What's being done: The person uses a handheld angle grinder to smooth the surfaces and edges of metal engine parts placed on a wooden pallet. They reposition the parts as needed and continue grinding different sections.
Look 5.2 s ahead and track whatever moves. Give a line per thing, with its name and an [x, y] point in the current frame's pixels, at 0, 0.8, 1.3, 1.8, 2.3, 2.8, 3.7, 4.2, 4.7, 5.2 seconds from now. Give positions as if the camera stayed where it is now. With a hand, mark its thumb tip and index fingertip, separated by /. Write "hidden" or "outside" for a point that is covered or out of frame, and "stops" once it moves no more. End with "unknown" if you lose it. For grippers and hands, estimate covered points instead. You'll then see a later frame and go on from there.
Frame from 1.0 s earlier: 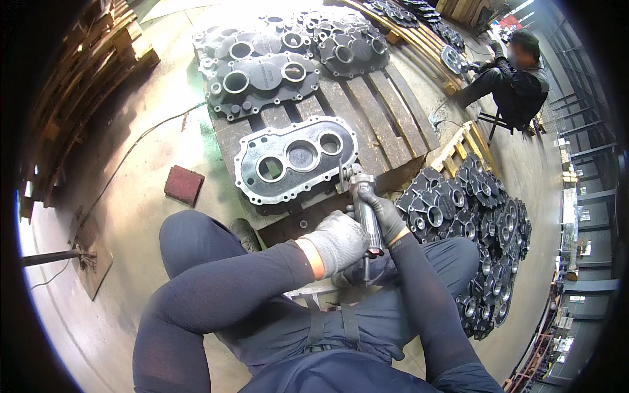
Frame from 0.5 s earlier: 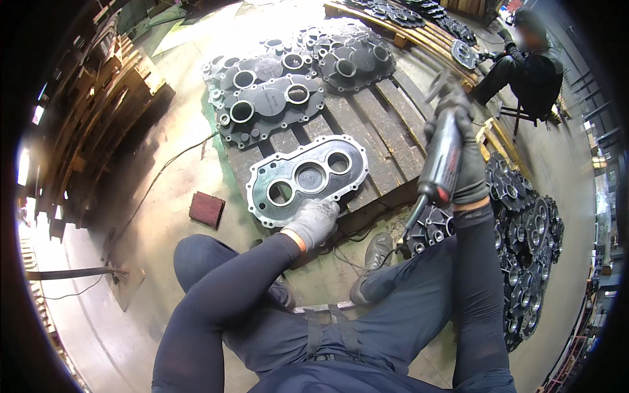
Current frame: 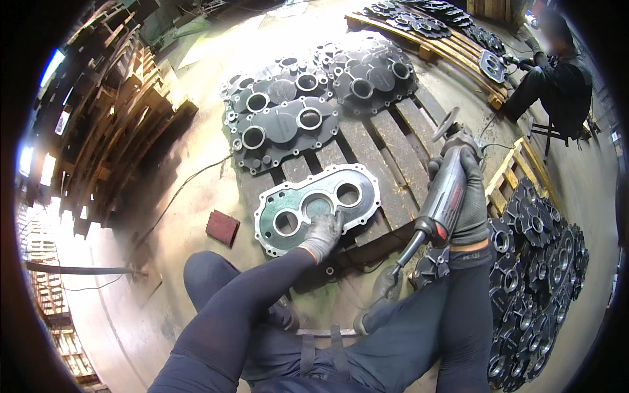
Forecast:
angle grinder: [449, 187] [425, 160] [407, 150] [390, 135] [371, 137] [352, 143] [425, 184] [573, 303] [578, 315] [585, 291]
dark metal gearbox cover: [316, 207] [293, 150] [282, 130] [269, 83] [262, 84] [261, 90] [365, 114] stops
left hand: [332, 229]/[335, 212] [300, 148]/[296, 139] [279, 118]/[277, 112] [273, 63]/[274, 65] [264, 65]/[260, 57] [268, 107]/[262, 90] [319, 224]/[318, 211] [464, 291]/[461, 274] [478, 270]/[480, 259] [518, 331]/[525, 324]
right hand: [467, 147]/[446, 153] [436, 121]/[420, 132] [412, 115]/[402, 129] [397, 106]/[390, 120] [379, 111]/[377, 125] [358, 116]/[358, 131] [459, 155]/[432, 145] [599, 291]/[592, 274] [601, 306]/[595, 288] [601, 283]/[598, 272]

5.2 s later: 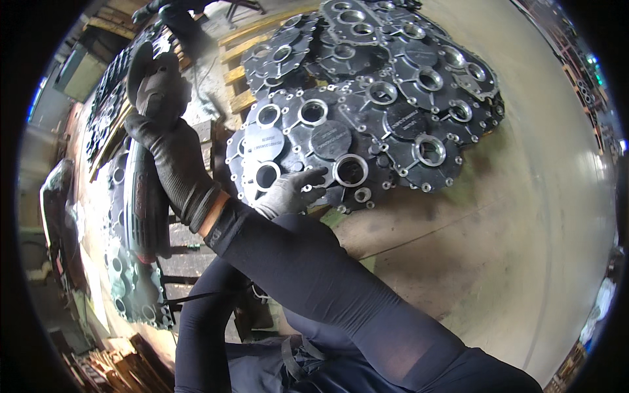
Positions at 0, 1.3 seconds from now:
left hand: [321, 192]/[325, 171] [339, 189]/[341, 183]

